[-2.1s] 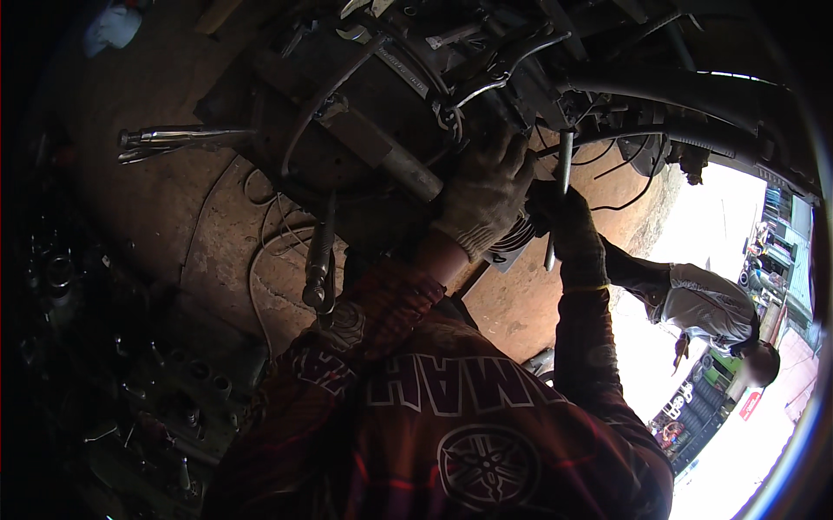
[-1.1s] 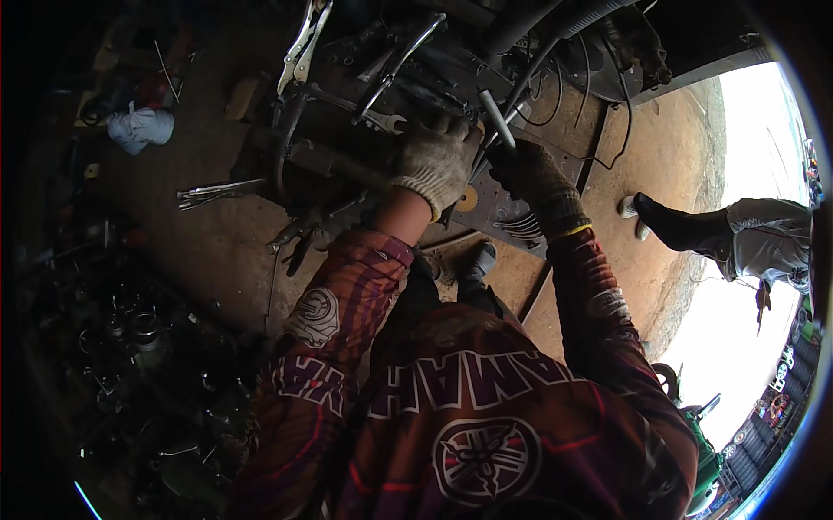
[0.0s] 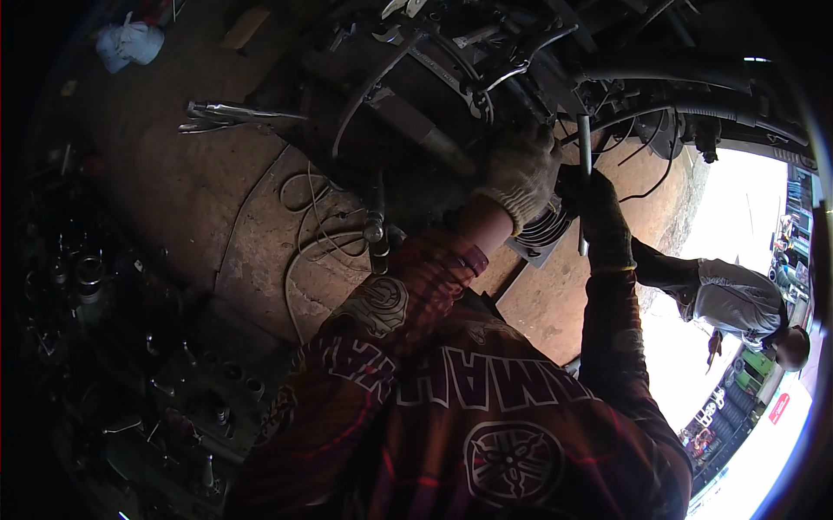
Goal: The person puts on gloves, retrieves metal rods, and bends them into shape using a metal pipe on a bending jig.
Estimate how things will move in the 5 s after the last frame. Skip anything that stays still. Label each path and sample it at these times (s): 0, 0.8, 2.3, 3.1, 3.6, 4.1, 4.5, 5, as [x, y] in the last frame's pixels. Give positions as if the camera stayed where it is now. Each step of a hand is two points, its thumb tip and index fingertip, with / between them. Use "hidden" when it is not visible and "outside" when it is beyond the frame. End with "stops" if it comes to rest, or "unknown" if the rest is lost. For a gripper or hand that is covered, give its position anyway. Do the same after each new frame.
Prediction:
silver metal pipe: [584, 185] [559, 164] [573, 232] [523, 238] [488, 232] [502, 240] [500, 240] [485, 237]
thin metal rod: hidden hidden [539, 151] [518, 149] [507, 148] [514, 148] [513, 151] [508, 155]
left hand: [550, 169]/[549, 145] [507, 121]/[529, 125] [509, 114]/[524, 119] [508, 117]/[515, 123] [507, 117]/[509, 125] [513, 124]/[513, 129] [507, 125]/[510, 129] [498, 132]/[503, 137]
right hand: [567, 171]/[559, 175] [547, 164]/[545, 166] [563, 218]/[547, 214] [525, 217]/[512, 196] [499, 212]/[487, 193] [511, 216]/[493, 202] [510, 218]/[492, 207] [493, 220]/[493, 199]

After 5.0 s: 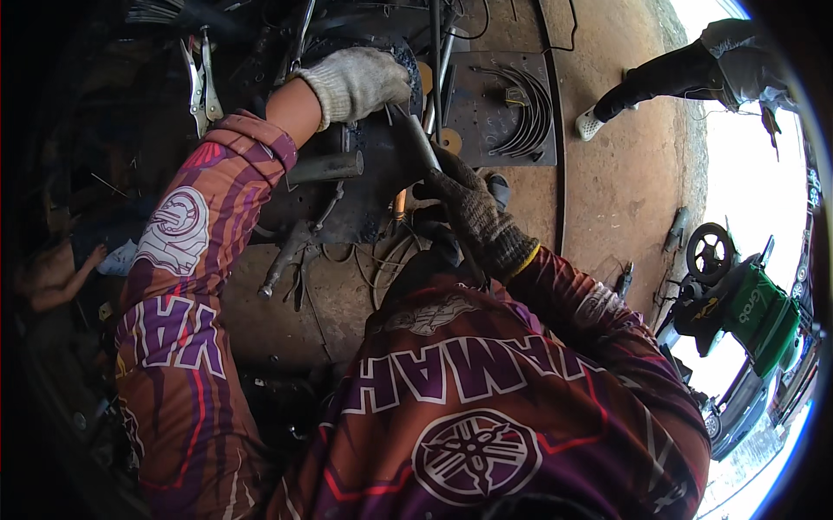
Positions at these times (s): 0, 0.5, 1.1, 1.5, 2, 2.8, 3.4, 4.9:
silver metal pipe: [442, 188] [415, 194] [411, 198] [406, 198] [404, 200] [402, 200] [393, 198] [411, 109]
left hand: [377, 101]/[387, 99] [379, 99]/[383, 100] [383, 102]/[389, 107] [392, 107]/[394, 109] [391, 111]/[399, 115] [393, 111]/[398, 115] [389, 105]/[392, 111] [299, 143]/[302, 110]
right hand: [428, 173]/[428, 151] [407, 183]/[412, 160] [399, 181]/[397, 172] [397, 179]/[390, 180] [399, 193]/[392, 180] [397, 187]/[391, 191] [386, 184]/[383, 178] [400, 128]/[414, 118]

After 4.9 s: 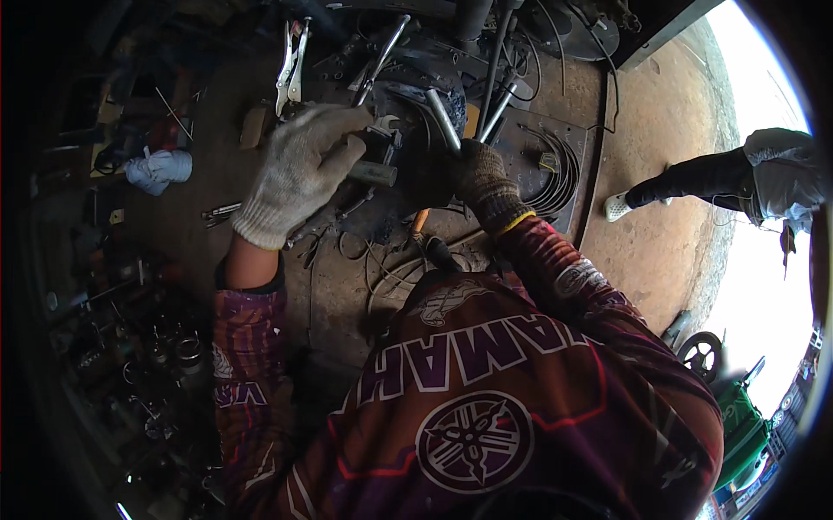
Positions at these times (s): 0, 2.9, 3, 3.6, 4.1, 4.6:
silver metal pipe: [454, 146] [495, 219] [504, 218] [528, 211] [571, 201] [578, 201]
left hand: [356, 144]/[367, 121] [305, 187]/[303, 179] [293, 198]/[289, 188] [467, 242]/[468, 222] [501, 144]/[487, 136] [465, 230]/[458, 222]
right hand: [440, 158]/[455, 154] [473, 210]/[478, 221] [480, 209]/[484, 217] [503, 206]/[509, 207] [555, 194]/[556, 206] [562, 192]/[563, 200]

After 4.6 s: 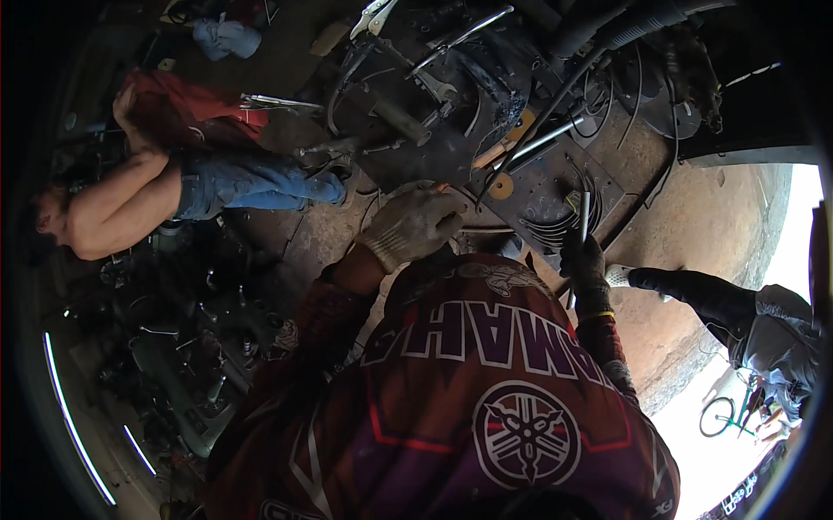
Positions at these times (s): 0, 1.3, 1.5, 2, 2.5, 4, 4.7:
silver metal pipe: [579, 247] [522, 242] [484, 197] [549, 231] [535, 155] [542, 155] [556, 164]
left hand: [460, 218]/[458, 208] [440, 207]/[443, 209] [469, 231]/[475, 218] [463, 239]/[466, 237] [491, 196]/[493, 182] [505, 140]/[514, 114] [516, 147]/[522, 124]
right hand: [568, 232]/[567, 239] [502, 235]/[508, 229] [461, 205]/[465, 185] [518, 229]/[515, 218] [515, 153]/[524, 153] [519, 140]/[515, 139] [541, 147]/[535, 148]

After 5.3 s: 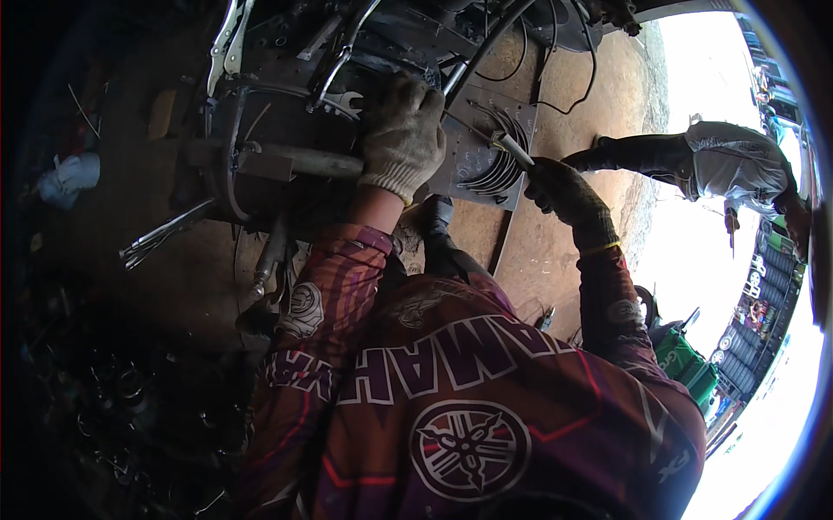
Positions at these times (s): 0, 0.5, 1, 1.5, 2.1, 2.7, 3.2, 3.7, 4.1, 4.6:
silver metal pipe: [536, 172] [495, 158] [473, 149] [452, 173] [422, 207] [392, 215] [413, 216] [406, 219] [409, 221] [392, 221]
thin metal rod: [469, 126] [439, 114] [419, 106] [410, 114] [399, 123] [399, 129] [401, 128] [403, 130] [404, 132] [402, 136]
left hand: [436, 122]/[438, 103] [425, 116]/[426, 95] [373, 101]/[408, 90] [371, 111]/[401, 101] [383, 111]/[397, 107] [392, 112]/[398, 117] [390, 114]/[396, 121] [394, 112]/[402, 122] [398, 115]/[403, 123] [398, 122]/[404, 127]
right hand: [533, 168]/[527, 178] [491, 165]/[485, 168] [465, 143]/[449, 150] [447, 165]/[428, 154] [421, 182]/[410, 166] [390, 186]/[408, 167] [420, 189]/[405, 178] [411, 192]/[404, 175] [408, 199]/[396, 185] [398, 197]/[391, 190]

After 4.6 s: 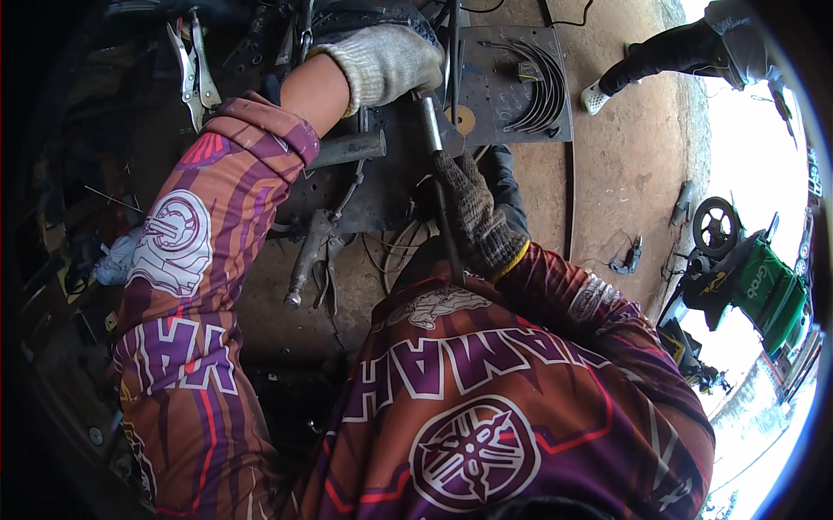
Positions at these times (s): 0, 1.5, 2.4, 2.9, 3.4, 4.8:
silver metal pipe: [440, 182] [419, 187] [412, 187] [404, 184] [524, 205] [494, 166]
thin metal rod: [418, 94] [417, 98] [415, 99] [410, 96] [427, 101] [407, 158]
left hand: [407, 81]/[416, 84] [407, 88]/[416, 93] [408, 85]/[415, 89] [401, 81]/[409, 87] [392, 73]/[417, 67] [448, 160]/[423, 145]
right hand: [436, 154]/[429, 151] [421, 161]/[409, 157] [412, 161]/[398, 162] [414, 153]/[398, 154] [507, 209]/[494, 190] [488, 195]/[478, 175]

